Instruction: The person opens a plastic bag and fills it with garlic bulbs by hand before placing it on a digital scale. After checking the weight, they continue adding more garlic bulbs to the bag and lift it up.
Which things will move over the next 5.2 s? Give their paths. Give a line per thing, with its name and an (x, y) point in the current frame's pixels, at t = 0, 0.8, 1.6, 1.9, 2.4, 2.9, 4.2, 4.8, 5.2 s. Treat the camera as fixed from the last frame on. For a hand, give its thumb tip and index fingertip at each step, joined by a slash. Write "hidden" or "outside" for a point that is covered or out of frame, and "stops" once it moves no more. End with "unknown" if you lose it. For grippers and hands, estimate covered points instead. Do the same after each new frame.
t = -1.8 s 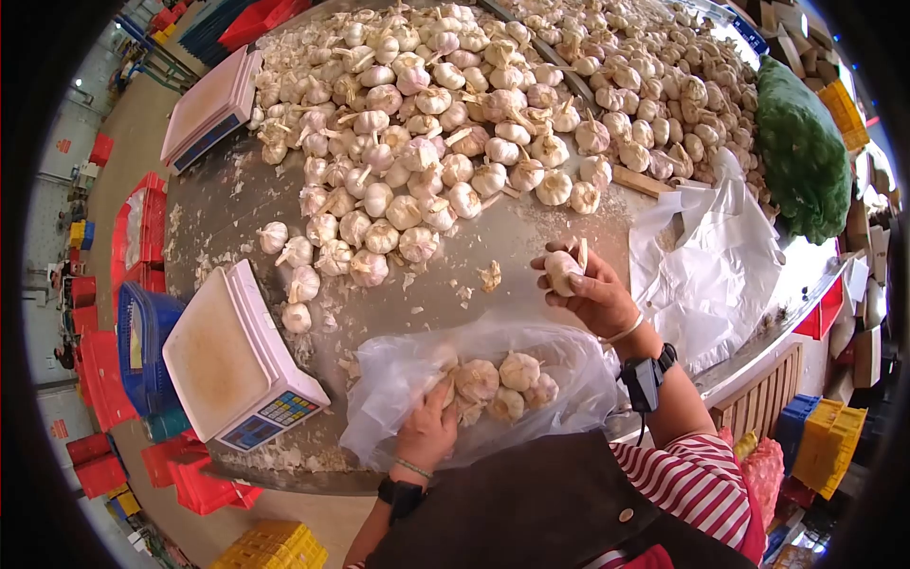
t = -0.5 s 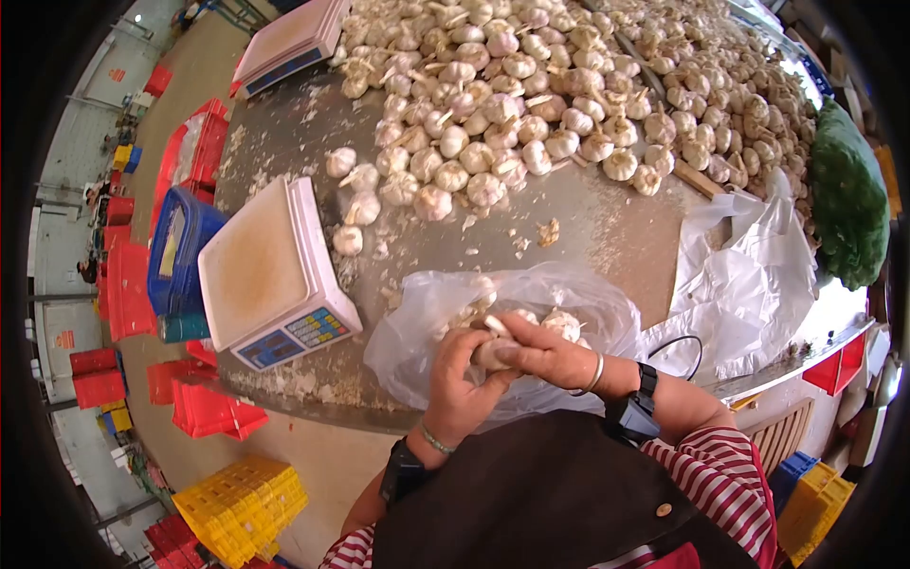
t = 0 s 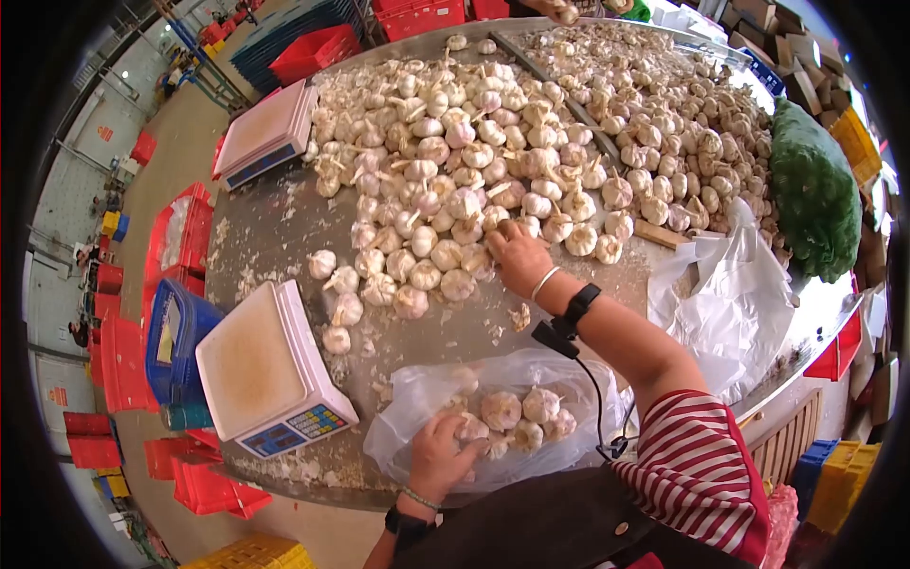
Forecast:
garlic bulb: (468, 428) (462, 422) (475, 444) (478, 451) (483, 465) (491, 505) hidden hidden hidden
garlic bulb: hidden (518, 251) (497, 405) (503, 416) (494, 428) (492, 462) (470, 406) hidden hidden
garlic bulb: hidden hidden (545, 210) (548, 228) (526, 445) (564, 437) (499, 424) hidden hidden
garlic bulb: hidden (496, 342) (496, 342) (496, 342) (496, 342) (496, 342) (496, 342) (481, 320) (480, 420)
garlic bulb: (580, 239) (580, 239) (580, 239) (580, 239) (580, 239) (580, 239) (580, 239) (580, 239) (544, 298)
left hand: (478, 440)/(465, 419) (457, 393)/(475, 403) (479, 413)/(490, 400) (469, 409)/(503, 409) (471, 412)/(503, 413) (510, 482)/(489, 443) (468, 427)/(457, 402) (465, 416)/(452, 398) (467, 383)/(485, 397)
right hand: (505, 258)/(497, 239) (520, 270)/(514, 241) (549, 230)/(541, 201) (551, 251)/(541, 217) (535, 458)/(504, 442) (568, 399)/(545, 417) (509, 445)/(492, 399) (487, 335)/(497, 318) (541, 268)/(548, 242)

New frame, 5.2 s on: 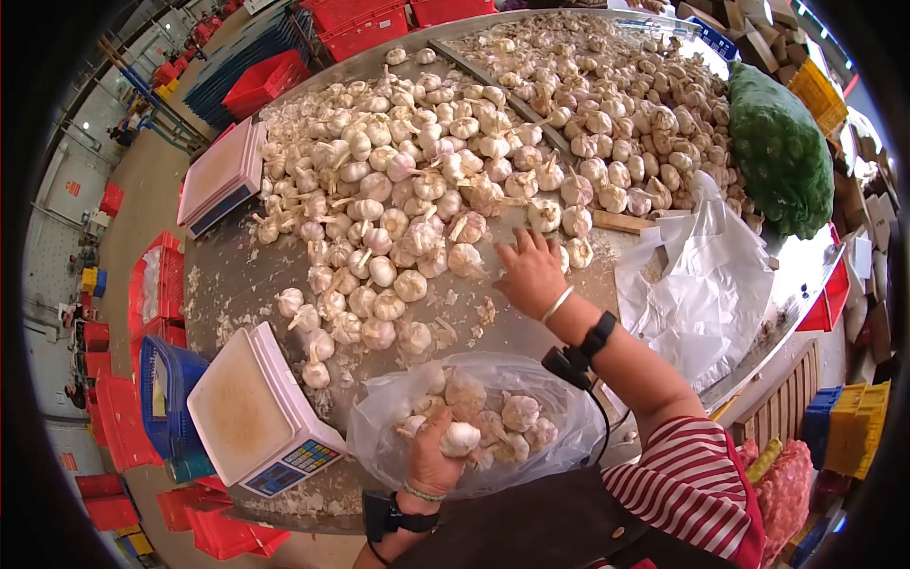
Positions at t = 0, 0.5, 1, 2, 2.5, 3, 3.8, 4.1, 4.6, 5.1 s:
garlic bulb: (458, 440) (456, 428) (469, 439) (445, 474) (430, 476) hidden hidden hidden hidden hidden
garlic bulb: (496, 318) (460, 400) (488, 411) (474, 434) hidden hidden hidden hidden hidden hidden
garlic bulb: (559, 257) (559, 257) (559, 257) (566, 290) (554, 380) (553, 416) (492, 429) (489, 437) (474, 446) hidden
garlic bulb: (576, 220) (576, 220) (574, 219) (444, 441) (420, 447) (450, 435) hidden hidden hidden hidden
garlic bulb: (579, 253) (579, 253) (579, 253) (579, 253) (579, 253) (579, 253) (579, 253) (579, 253) (584, 277) (520, 355)
left hand: (439, 406)/(458, 417) (429, 387)/(464, 367) (465, 406)/(480, 390) (407, 435)/(461, 421) (432, 459)/(414, 432) (468, 443)/(442, 421) (496, 452)/(480, 418) (502, 453)/(474, 423) (479, 448)/(469, 428) (496, 417)/(485, 387)
right hand: (499, 279)/(502, 252) (506, 306)/(500, 264) (567, 233)/(578, 210) (589, 260)/(545, 268) (587, 356)/(536, 363) (580, 453)/(513, 363) (508, 456)/(470, 406) (509, 440)/(480, 416) (574, 289)/(582, 258) (535, 315)/(499, 327)

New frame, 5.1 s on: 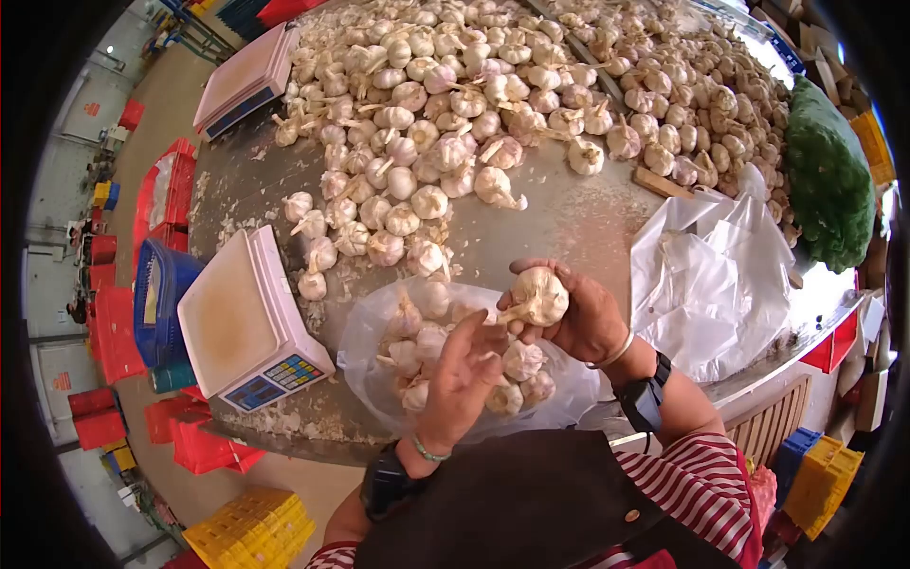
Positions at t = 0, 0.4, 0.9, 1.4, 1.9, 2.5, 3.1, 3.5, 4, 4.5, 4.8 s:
garlic bulb: (539, 296) (492, 330) (483, 336) (657, 306) (758, 405) hidden hidden hidden hidden hidden hidden
garlic bulb: (584, 156) (584, 156) (584, 156) (584, 156) (584, 156) (584, 156) (475, 328) (456, 367) (443, 390) (385, 383) hidden
garlic bulb: (623, 141) (623, 141) (623, 141) (623, 141) (623, 141) (623, 141) (623, 141) (622, 133) (574, 289) (577, 394) (494, 347)
left hand: (500, 360)/(494, 324) (501, 351)/(478, 299) (496, 355)/(467, 318) (514, 375)/(499, 338) (503, 387)/(502, 361) (480, 391)/(481, 380) (448, 295)/(496, 298) (429, 325)/(460, 331) (419, 389)/(442, 369) (357, 386)/(366, 386) (421, 369)/(409, 347)
right hand: (566, 254)/(522, 260) (510, 290)/(477, 306) (490, 338)/(468, 317) (679, 328)/(670, 300) (791, 415)/(783, 419) (611, 208)/(628, 171) (555, 241)/(542, 196) (613, 148)/(619, 131) (621, 238)/(550, 251) (594, 373)/(555, 380) (483, 384)/(487, 339)

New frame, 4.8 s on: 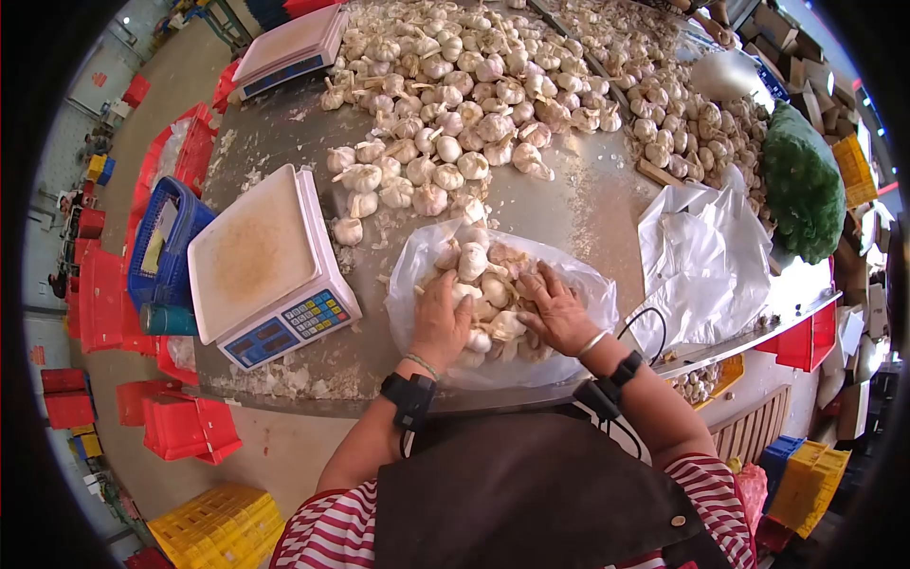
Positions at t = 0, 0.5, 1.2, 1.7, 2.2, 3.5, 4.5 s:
translucent plastic bag: (500, 303) (504, 304) (469, 315) (462, 318) (475, 299) stops
stack of white plastic bags: (702, 260) (702, 260) (702, 260) (623, 153) (622, 212) (691, 242) (681, 261)
wooden stick: (660, 175) (660, 175) (660, 175) (660, 175) (660, 175) (660, 175) (727, 181)
left hand: (469, 297)/(457, 277) (415, 271)/(397, 251) (308, 335)/(314, 311) (352, 387)/(346, 363) (411, 332)/(330, 257) (689, 229)/(688, 220) (692, 293)/(689, 274)
right hand: (523, 317)/(526, 277) (590, 304)/(615, 273) (613, 269)/(614, 261) (571, 141)/(579, 84) (637, 259)/(635, 258) (728, 270)/(717, 271) (775, 251)/(782, 233)

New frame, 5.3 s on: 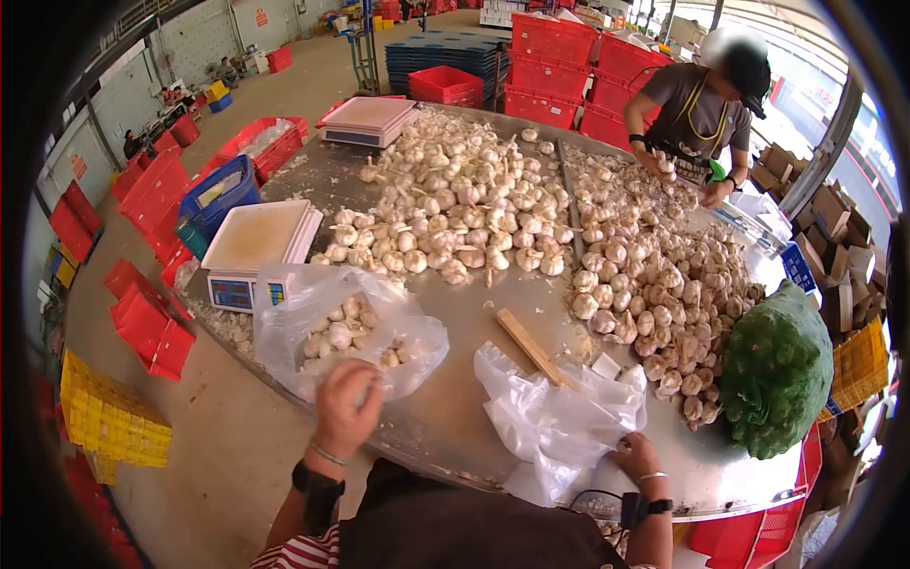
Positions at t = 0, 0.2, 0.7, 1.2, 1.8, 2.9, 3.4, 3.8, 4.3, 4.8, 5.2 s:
translucent plastic bag: (350, 334) (353, 337) (366, 354) (361, 365) (352, 352) (336, 346) (335, 341) (343, 348) (341, 347) (331, 335) (330, 335)
garlic bulb: hidden hidden hidden (454, 269) (454, 269) (305, 326) hidden hidden hidden hidden hidden
garlic bulb: hidden hidden hidden hidden hidden hidden hidden (392, 231) (400, 234) (308, 296) hidden
left hand: (378, 384)/(372, 375) (285, 322)/(256, 293) (269, 298)/(270, 300) (266, 276)/(276, 276) (264, 273)/(281, 278) (247, 277)/(254, 273) (230, 275)/(239, 271) (244, 283)/(254, 284) (248, 285)/(257, 277) (238, 270)/(255, 255) (216, 274)/(251, 256)
right hand: (612, 457)/(625, 447) (648, 463)/(660, 454) (355, 359)/(359, 330) (380, 387)/(388, 364) (494, 260)/(498, 243) (305, 337)/(302, 316) (348, 281)/(355, 273) (383, 263)/(389, 266) (401, 243)/(413, 235) (327, 303)/(324, 288) (364, 259)/(368, 246)

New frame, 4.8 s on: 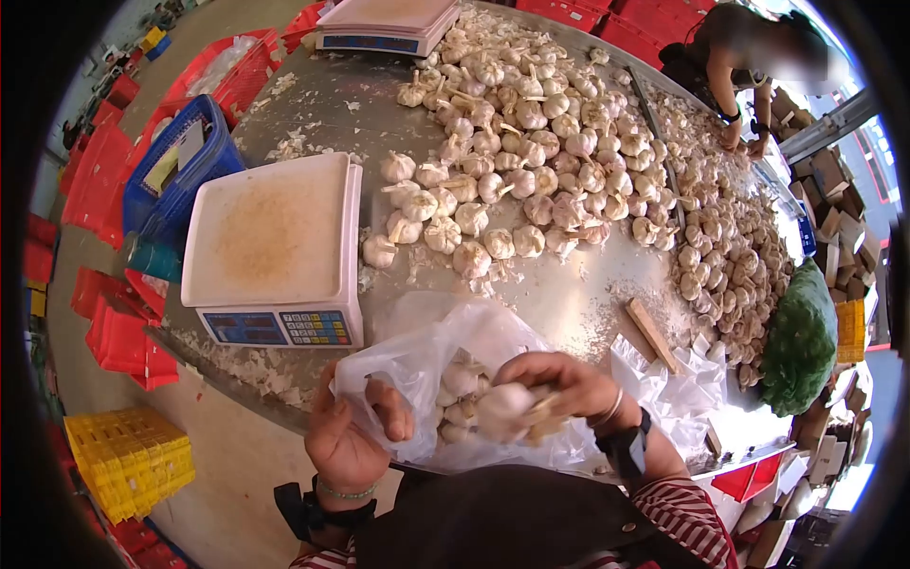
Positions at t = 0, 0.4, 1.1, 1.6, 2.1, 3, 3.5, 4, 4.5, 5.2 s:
translucent plastic bag: (462, 384) (477, 389) (511, 389) (475, 404) (452, 375) (419, 380) (409, 338) (425, 356) (450, 369) (503, 440)
garlic bulb: (378, 250) (378, 250) (378, 250) (378, 250) (378, 250) (378, 250) (378, 250) (380, 231) hidden hidden
garlic bulb: hidden hidden hidden hidden hidden hidden hidden hidden (436, 228) (480, 399)
left hand: (330, 401)/(345, 352) (308, 456)/(339, 357) (329, 435)/(361, 340) (320, 450)/(362, 348) (293, 422)/(334, 348) (274, 400)/(319, 352) (293, 358)/(329, 332) (301, 369)/(352, 339) (293, 391)/(341, 341) (295, 452)/(357, 360)
right hand: (540, 408)/(500, 367) (505, 273)/(501, 246) (566, 275)/(570, 263) (466, 407)/(457, 360) (391, 264)/(382, 228) (530, 251)/(545, 228) (415, 188)/(411, 173) (386, 243)/(389, 207) (442, 246)/(439, 216) (498, 436)/(509, 376)

